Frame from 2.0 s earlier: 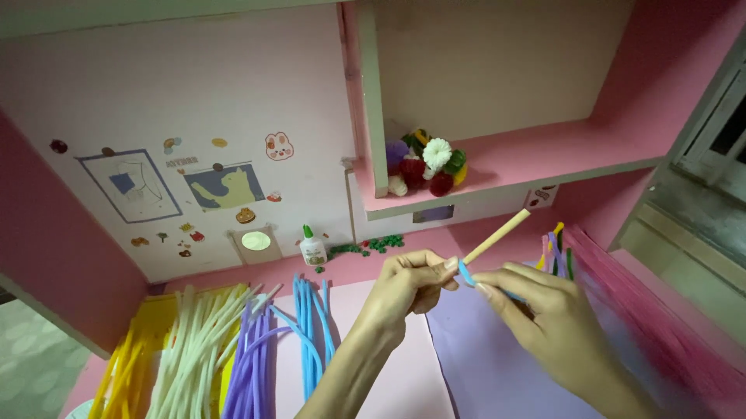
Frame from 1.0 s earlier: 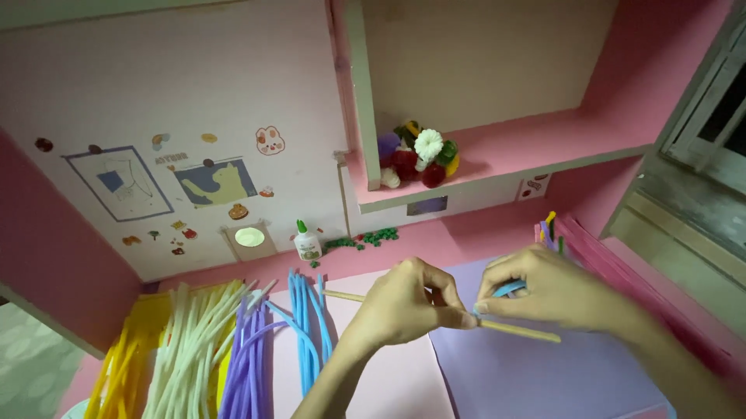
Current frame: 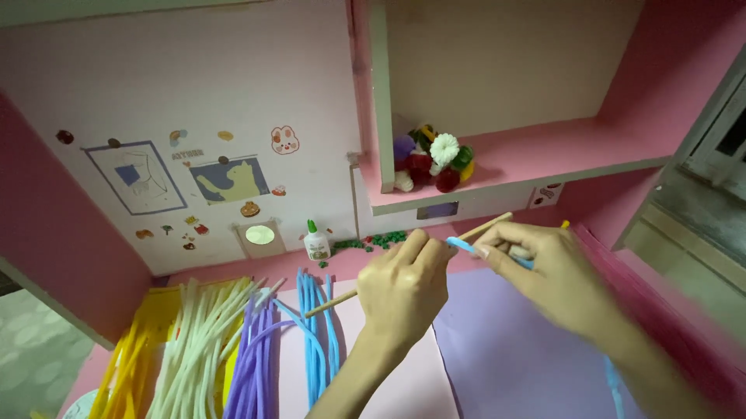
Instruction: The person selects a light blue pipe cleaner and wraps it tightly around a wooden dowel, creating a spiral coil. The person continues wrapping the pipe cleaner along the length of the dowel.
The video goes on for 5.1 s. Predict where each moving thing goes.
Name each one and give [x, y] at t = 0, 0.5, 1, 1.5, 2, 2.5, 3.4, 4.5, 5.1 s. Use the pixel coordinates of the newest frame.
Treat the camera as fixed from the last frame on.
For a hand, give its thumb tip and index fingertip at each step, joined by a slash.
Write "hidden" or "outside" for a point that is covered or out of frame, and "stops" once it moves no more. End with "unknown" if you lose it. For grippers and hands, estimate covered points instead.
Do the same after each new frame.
wooden dowel: [417, 261] [386, 226] [394, 223] [416, 247] [437, 294] [445, 336] [419, 286] [442, 254] [449, 273]
light blue pipe cleaner: [464, 246] [419, 218] [413, 220] [428, 243] [456, 296] [471, 345] [468, 280] [456, 246] [465, 268]
left hand: [443, 236]/[429, 268] [405, 215]/[397, 229] [400, 220]/[397, 229] [419, 238]/[411, 260] [447, 293]/[436, 298] [461, 345]/[453, 337] [450, 286]/[436, 298] [446, 246]/[434, 263] [457, 264]/[444, 284]
right hand: [477, 248]/[477, 267] [437, 229]/[440, 243] [429, 230]/[425, 244] [443, 249]/[426, 248] [459, 298]/[470, 315] [468, 344]/[495, 337] [473, 279]/[480, 289] [470, 258]/[465, 256] [474, 277]/[471, 283]

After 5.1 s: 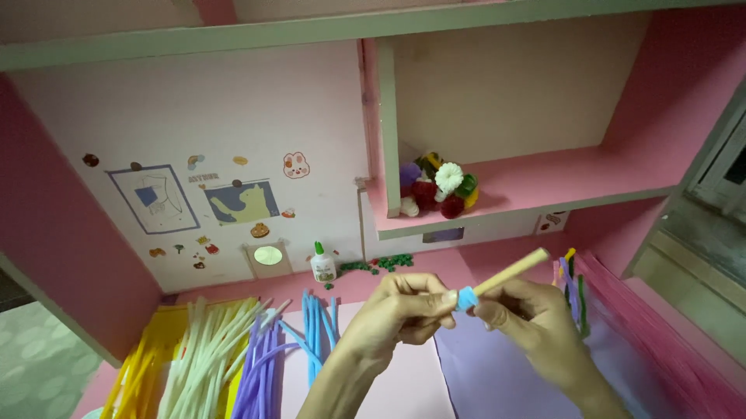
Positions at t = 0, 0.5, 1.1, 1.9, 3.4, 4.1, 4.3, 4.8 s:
wooden dowel: [451, 304] [450, 352] [427, 335] [421, 291] [430, 357] [411, 311] [411, 304] [428, 294]
light blue pipe cleaner: [467, 299] [480, 359] [474, 342] [459, 276] [479, 373] [466, 303] [462, 290] [465, 280]
left hand: [459, 295]/[447, 315] [471, 356]/[459, 352] [463, 342]/[448, 346] [448, 275]/[432, 298] [473, 371]/[450, 370] [440, 305]/[428, 318] [444, 291]/[431, 307] [451, 280]/[435, 299]
right hand: [477, 308]/[474, 313] [486, 353]/[497, 357] [488, 332]/[497, 345] [477, 289]/[467, 287] [483, 359]/[507, 362] [485, 306]/[480, 318] [481, 303]/[470, 302] [487, 299]/[480, 301]

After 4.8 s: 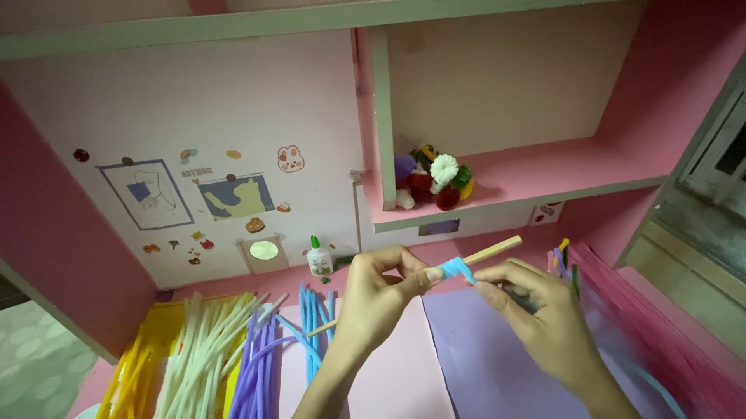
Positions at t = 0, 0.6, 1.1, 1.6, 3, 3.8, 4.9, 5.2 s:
wooden dowel: [422, 283] [441, 296] [429, 327] [416, 327] [417, 281] [437, 298] [412, 318] [408, 307]
light blue pipe cleaner: [458, 269] [463, 293] [471, 335] [469, 338] [449, 260] [462, 292] [457, 323] [453, 303]
left hand: [444, 269]/[429, 288] [446, 290]/[432, 304] [456, 333]/[440, 331] [461, 336]/[437, 341] [434, 264]/[420, 284] [445, 291]/[427, 312] [443, 321]/[428, 323] [432, 304]/[421, 315]
right hand: [480, 287]/[473, 290] [483, 303]/[467, 300] [481, 328]/[495, 340] [481, 332]/[490, 342] [475, 270]/[465, 258] [480, 290]/[474, 288] [479, 311]/[485, 324] [483, 301]/[478, 311]

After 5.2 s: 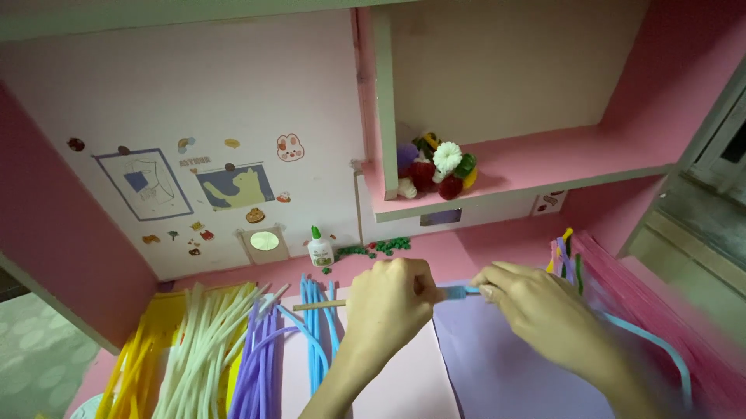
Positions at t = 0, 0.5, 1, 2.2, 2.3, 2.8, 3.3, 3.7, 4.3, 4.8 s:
wooden dowel: [410, 297] [408, 280] [426, 277] [404, 328] [400, 324] [405, 298] [399, 278] [394, 279] [395, 280] [405, 276]
light blue pipe cleaner: [457, 292] [458, 261] [466, 262] [461, 351] [458, 344] [460, 293] [455, 255] [447, 258] [441, 260] [448, 258]
left hand: [435, 294]/[424, 304] [444, 264]/[427, 284] [444, 268]/[427, 284] [437, 341]/[428, 343] [434, 334]/[427, 337] [431, 295]/[431, 302] [434, 270]/[430, 272] [422, 270]/[423, 270] [420, 275]/[419, 273] [427, 270]/[424, 272]
right hand: [487, 290]/[482, 300] [485, 270]/[474, 271] [490, 272]/[487, 272] [476, 346]/[481, 352] [479, 338]/[477, 346] [476, 298]/[480, 298] [473, 258]/[469, 258] [465, 258]/[464, 255] stops

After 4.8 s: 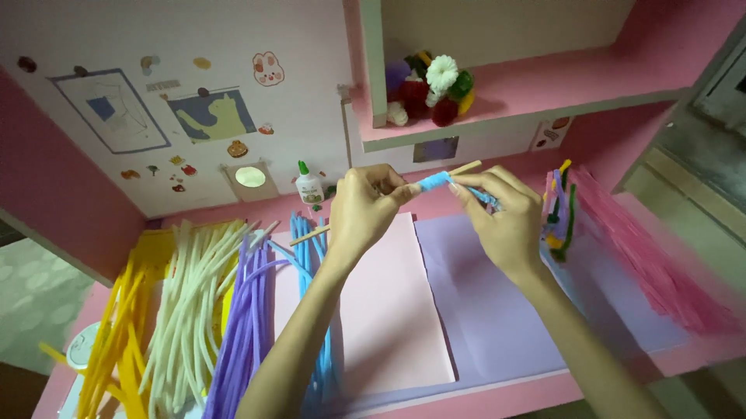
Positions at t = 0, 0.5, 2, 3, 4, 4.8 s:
wooden dowel: [390, 200] [404, 198] [395, 243] [400, 207] [412, 233] [394, 235]
light blue pipe cleaner: [436, 180] [444, 181] [446, 257] [446, 184] [447, 234] [453, 244]
left hand: [414, 194]/[410, 197] [412, 196]/[417, 199] [421, 251]/[421, 252] [421, 197]/[419, 200] [420, 231]/[415, 235] [423, 240]/[419, 242]
right hand: [454, 186]/[452, 180] [463, 189]/[466, 185] [463, 258]/[475, 255] [464, 194]/[462, 188] [467, 240]/[469, 237] [478, 246]/[476, 238]

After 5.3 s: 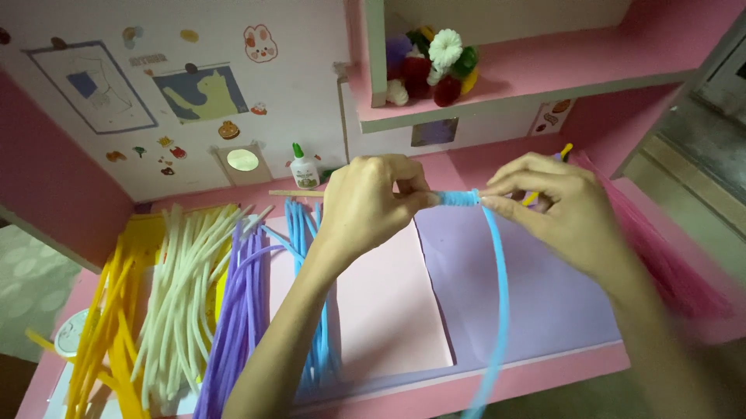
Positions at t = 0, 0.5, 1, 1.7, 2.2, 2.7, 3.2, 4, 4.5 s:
wooden dowel: [399, 197] [397, 196] [399, 191] [391, 185] [408, 193] [412, 189] [405, 207] [433, 191] [445, 181]
light blue pipe cleaner: [464, 199] [471, 200] [479, 184] [465, 175] [473, 181] [473, 173] [468, 202] [445, 204] [460, 194]
left hand: [434, 198]/[417, 204] [441, 197]/[419, 205] [448, 181]/[435, 193] [430, 175]/[418, 189] [442, 183]/[422, 199] [440, 181]/[421, 190] [468, 186]/[472, 189] [443, 187]/[437, 207] [459, 188]/[451, 171]
right hand: [485, 200]/[488, 205] [485, 210]/[485, 183] [500, 182]/[498, 179] [486, 177]/[484, 169] [492, 170]/[493, 173] [499, 162]/[493, 158] [474, 181]/[481, 172] [526, 152]/[532, 154] [469, 199]/[458, 202]

